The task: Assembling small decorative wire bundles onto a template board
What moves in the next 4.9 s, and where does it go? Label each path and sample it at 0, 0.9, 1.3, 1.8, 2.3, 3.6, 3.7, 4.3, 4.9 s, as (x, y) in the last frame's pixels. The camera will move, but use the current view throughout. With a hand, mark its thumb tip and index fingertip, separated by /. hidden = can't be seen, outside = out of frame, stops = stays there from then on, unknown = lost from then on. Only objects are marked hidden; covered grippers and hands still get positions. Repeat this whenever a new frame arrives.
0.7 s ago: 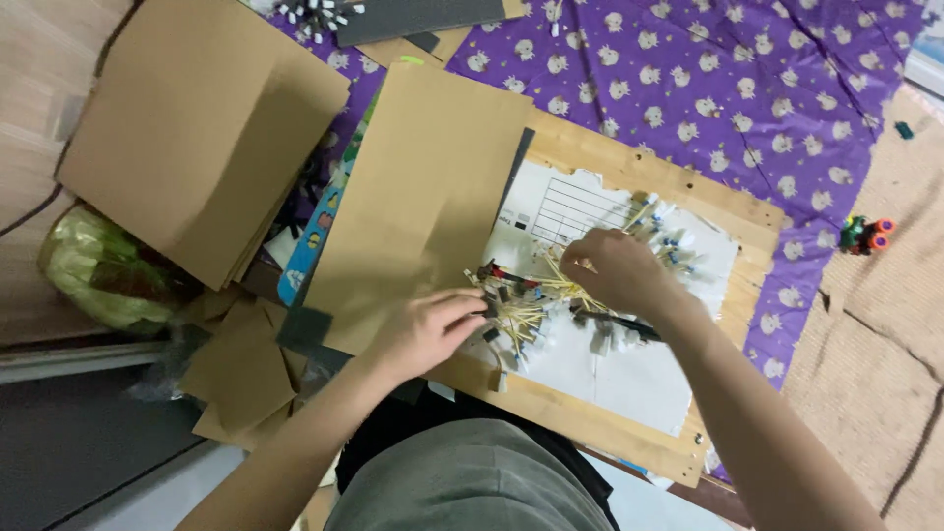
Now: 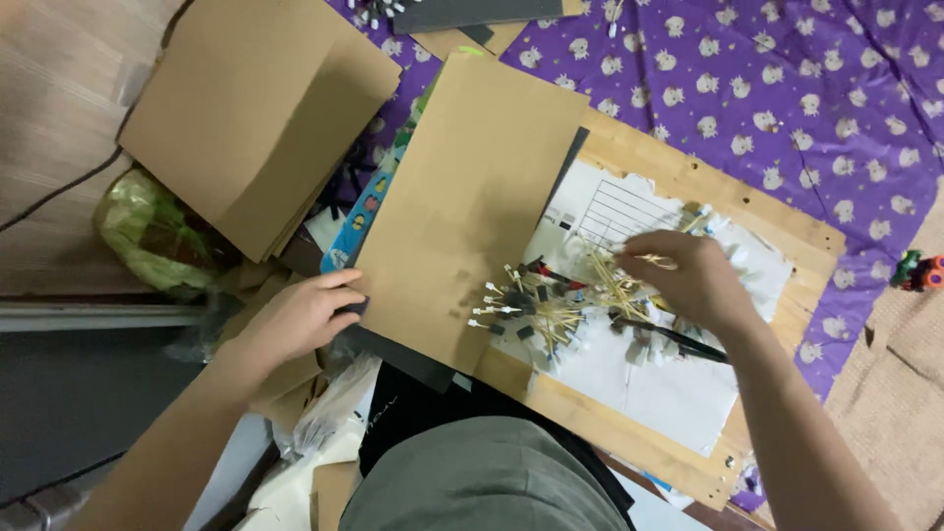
small dark gray foam piece: (352, 308) (410, 259) (488, 290) (557, 291) (562, 285) (572, 290) (572, 290) (571, 299) hidden
yellow wire with white connectors: (649, 260) (581, 269) (573, 270) (594, 275) (598, 277) (609, 293) (609, 293) (603, 296) (547, 284)
left hand: (354, 319)/(353, 309) (412, 279)/(415, 246) (477, 283)/(483, 258) (585, 307)/(555, 301) (563, 286)/(555, 298) (570, 313)/(564, 248) (571, 313)/(559, 240) (561, 311)/(570, 245) (553, 294)/(554, 262)
right hand: (621, 261)/(618, 257) (568, 281)/(570, 273) (553, 274)/(555, 273) (562, 283)/(574, 244) (575, 284)/(574, 262) (588, 298)/(594, 292) (589, 299)/(594, 294) (585, 312)/(586, 310) (572, 287)/(573, 274)

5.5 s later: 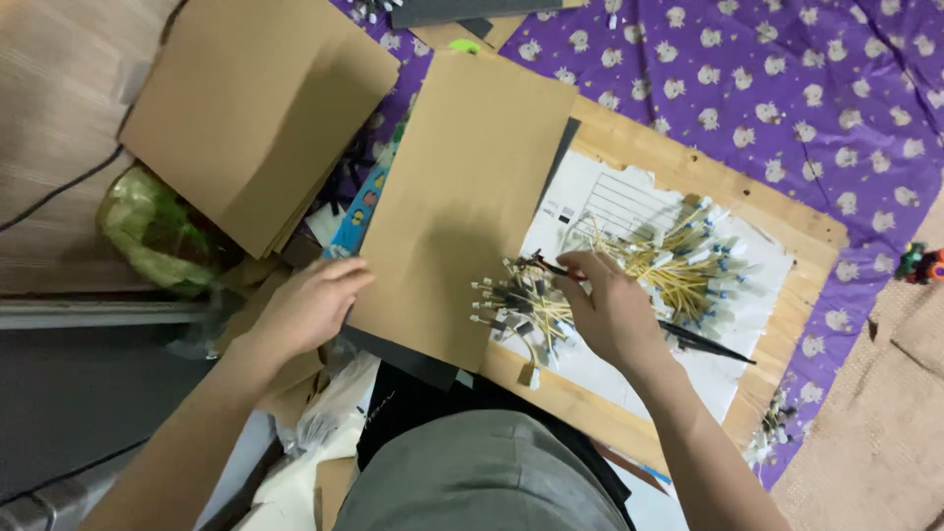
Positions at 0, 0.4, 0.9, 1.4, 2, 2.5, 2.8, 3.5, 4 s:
long brown backing sheet: (462, 209) (456, 214) (447, 217) stops
small dark gray foam piece: (388, 298) (417, 294) (452, 289) (553, 280) (555, 279) (562, 307) (559, 294) hidden hidden
yellow wire with white connectors: hidden hidden hidden (583, 283) (574, 284) (571, 303) (552, 294) (537, 311) hidden
left hand: (351, 298)/(367, 282) (333, 332)/(320, 344) (435, 309)/(433, 292) (547, 291)/(538, 281) (549, 274)/(536, 279) (559, 298)/(566, 282) (533, 276)/(554, 265) (550, 320)/(562, 293) (398, 242)/(365, 219)
right hand: (558, 283)/(559, 264) (560, 284)/(560, 266) (568, 285)/(564, 263) (569, 283)/(565, 259) (573, 281)/(573, 272) (574, 298)/(578, 296) (578, 308)/(580, 311) (562, 321)/(564, 331) (576, 319)/(570, 307)

